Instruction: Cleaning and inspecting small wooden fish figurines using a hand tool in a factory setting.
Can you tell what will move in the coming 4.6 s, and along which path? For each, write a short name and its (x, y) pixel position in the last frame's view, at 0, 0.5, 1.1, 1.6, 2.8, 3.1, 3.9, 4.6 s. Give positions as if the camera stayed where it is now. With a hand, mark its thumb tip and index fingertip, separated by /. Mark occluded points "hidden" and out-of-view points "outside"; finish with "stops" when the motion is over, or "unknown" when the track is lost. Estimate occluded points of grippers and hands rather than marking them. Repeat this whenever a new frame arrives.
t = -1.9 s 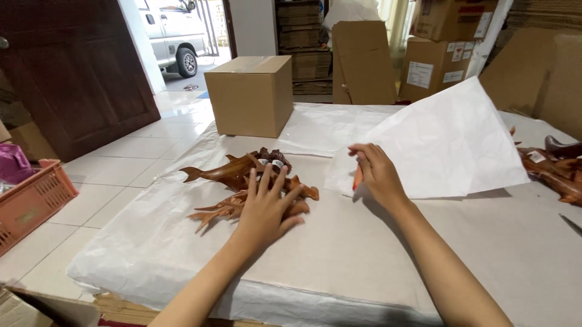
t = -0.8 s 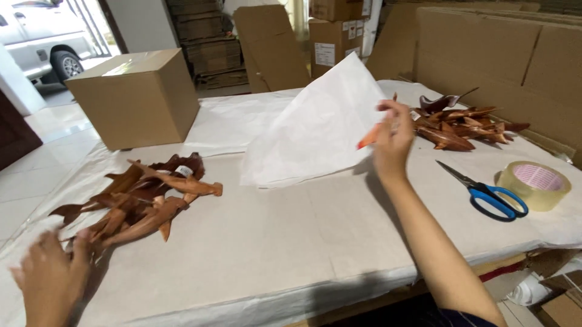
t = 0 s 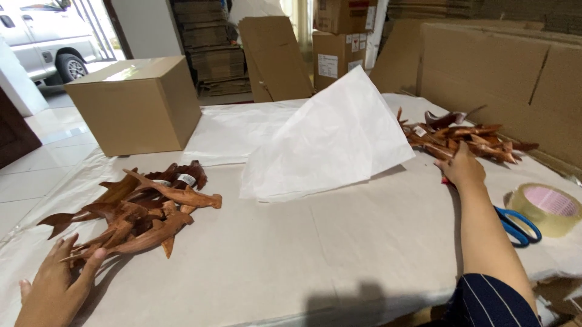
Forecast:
carved wooden shark with barcode sticker: hidden hidden (310, 94) (264, 161) (276, 168) (275, 162) (265, 174) (252, 171)
small pink, blue and orange cloth: (446, 180) (460, 173) (350, 137) (307, 176) (300, 161) (302, 161) (278, 158) (303, 159)
left hand: (104, 249)/(77, 236) (91, 265)/(64, 236) (293, 168)/(273, 126) (263, 171)/(248, 158) (289, 192)/(262, 155) (279, 182)/(260, 147) (264, 190)/(249, 153) (248, 183)/(238, 147)
right hand: (435, 161)/(463, 143) (442, 160)/(469, 153) (323, 101)/(329, 103) (306, 153)/(311, 151) (283, 156)/(285, 144) (287, 152)/(284, 147) (283, 157)/(275, 154) (310, 143)/(301, 143)

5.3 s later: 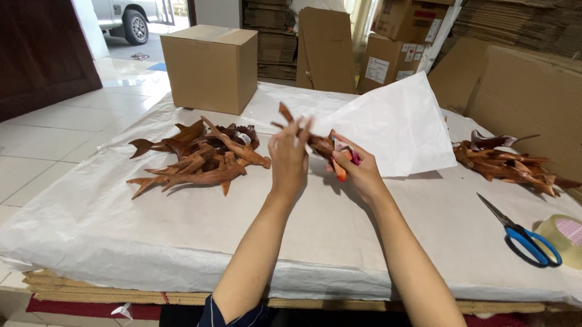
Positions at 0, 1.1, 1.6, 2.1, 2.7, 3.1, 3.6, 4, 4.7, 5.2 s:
carved wooden shark with barcode sticker: (315, 143) (310, 154) (312, 157) (311, 157) (336, 119) (311, 135) (330, 138) (319, 146) (310, 139) (322, 156)
small pink, blue and orange cloth: (346, 162) (329, 164) (330, 166) (331, 165) (354, 145) (333, 159) (350, 155) (355, 149) (312, 171) (339, 150)
right hand: (331, 152)/(334, 132) (323, 177)/(323, 150) (326, 178)/(325, 151) (325, 180)/(325, 153) (339, 147)/(352, 127) (320, 159)/(330, 139) (341, 144)/(341, 147) (342, 145)/(355, 137) (307, 166)/(303, 159) (337, 148)/(336, 139)

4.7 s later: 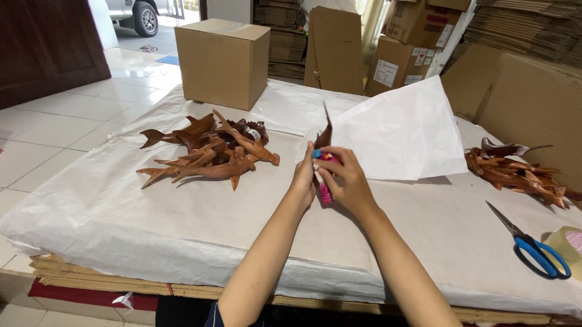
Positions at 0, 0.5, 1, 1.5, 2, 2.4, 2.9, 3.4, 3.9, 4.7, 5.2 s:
carved wooden shark with barcode sticker: (323, 141) (334, 159) (339, 158) (360, 168) (360, 162) (363, 165) (364, 169) (352, 156) (366, 167) (350, 148) (337, 145)
small pink, blue and orange cloth: (324, 174) (352, 154) (347, 162) (393, 147) (405, 155) (404, 143) (418, 151) (378, 147) (411, 148) (404, 153) (353, 142)
left hand: (312, 139)/(328, 155) (330, 144)/(344, 163) (338, 145)/(345, 165) (361, 167)/(356, 177) (345, 155)/(354, 171) (352, 159)/(351, 173) (353, 161)/(352, 168) (340, 151)/(343, 155) (358, 162)/(355, 163) (333, 143)/(327, 145) (332, 140)/(325, 144)
right hand: (319, 169)/(315, 161) (350, 151)/(350, 143) (346, 155)/(346, 146) (391, 142)/(392, 135) (417, 148)/(416, 143) (415, 141)/(405, 137) (421, 146)/(416, 146) (370, 152)/(385, 130) (411, 148)/(407, 144) (407, 146)/(402, 151) (366, 161)/(350, 136)

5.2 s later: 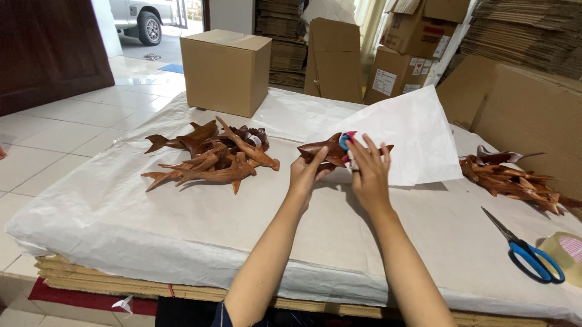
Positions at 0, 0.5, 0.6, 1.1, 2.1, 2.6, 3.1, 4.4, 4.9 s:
carved wooden shark with barcode sticker: (333, 151) (344, 154) (346, 155) (353, 158) (353, 160) (339, 152) stops
small pink, blue and orange cloth: (348, 148) (392, 152) (396, 153) (407, 157) (378, 153) (366, 155) (351, 162) (366, 169) (361, 174)
left hand: (328, 146)/(321, 150) (340, 154)/(330, 149) (343, 158)/(333, 151) (348, 169)/(340, 155) (354, 170)/(346, 159) (344, 157)/(329, 150) (344, 158)/(337, 163) (343, 157)/(325, 145) (346, 168)/(334, 145)
right hand: (360, 166)/(345, 141) (391, 153)/(394, 144) (397, 153)/(399, 146) (411, 156)/(409, 157) (377, 152)/(373, 155) (366, 158)/(369, 145) (349, 168)/(349, 151) (361, 157)/(363, 160) (354, 165)/(347, 151)

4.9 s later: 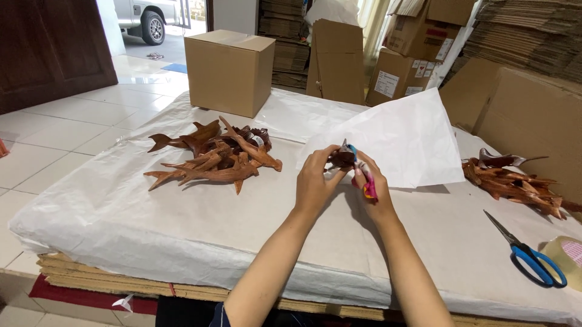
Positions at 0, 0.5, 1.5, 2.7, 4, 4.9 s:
carved wooden shark with barcode sticker: (342, 158) (340, 156) (342, 162) (357, 156) (330, 163) (328, 167)
small pink, blue and orange cloth: (364, 177) (359, 179) (353, 173) (377, 178) (361, 172) (348, 175)
left hand: (349, 170)/(337, 147) (344, 169)/(335, 145) (342, 170)/(339, 144) (362, 181)/(343, 138) (340, 157)/(322, 151) (331, 154)/(321, 146)
right hand: (357, 168)/(350, 154) (356, 169)/(350, 151) (351, 173)/(355, 148) (374, 161)/(369, 169) (359, 165)/(358, 153) (340, 179)/(333, 172)

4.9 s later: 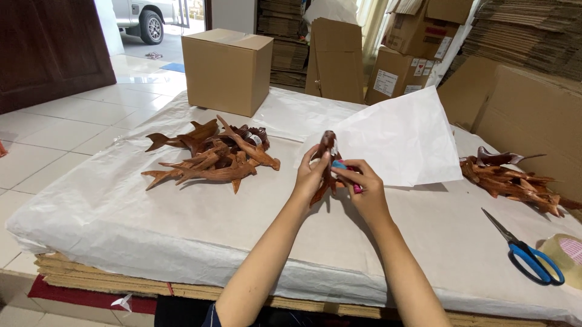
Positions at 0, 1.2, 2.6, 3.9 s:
carved wooden shark with barcode sticker: (327, 165) (342, 168) (344, 170) (335, 163)
small pink, blue and orange cloth: (347, 174) (361, 173) (362, 172) (353, 173)
left hand: (330, 152)/(320, 145) (343, 160)/(337, 149) (344, 164)/(340, 151) (334, 164)/(331, 151)
right hand: (339, 178)/(332, 170) (351, 169)/(348, 162) (356, 167)/(352, 159) (350, 170)/(345, 163)

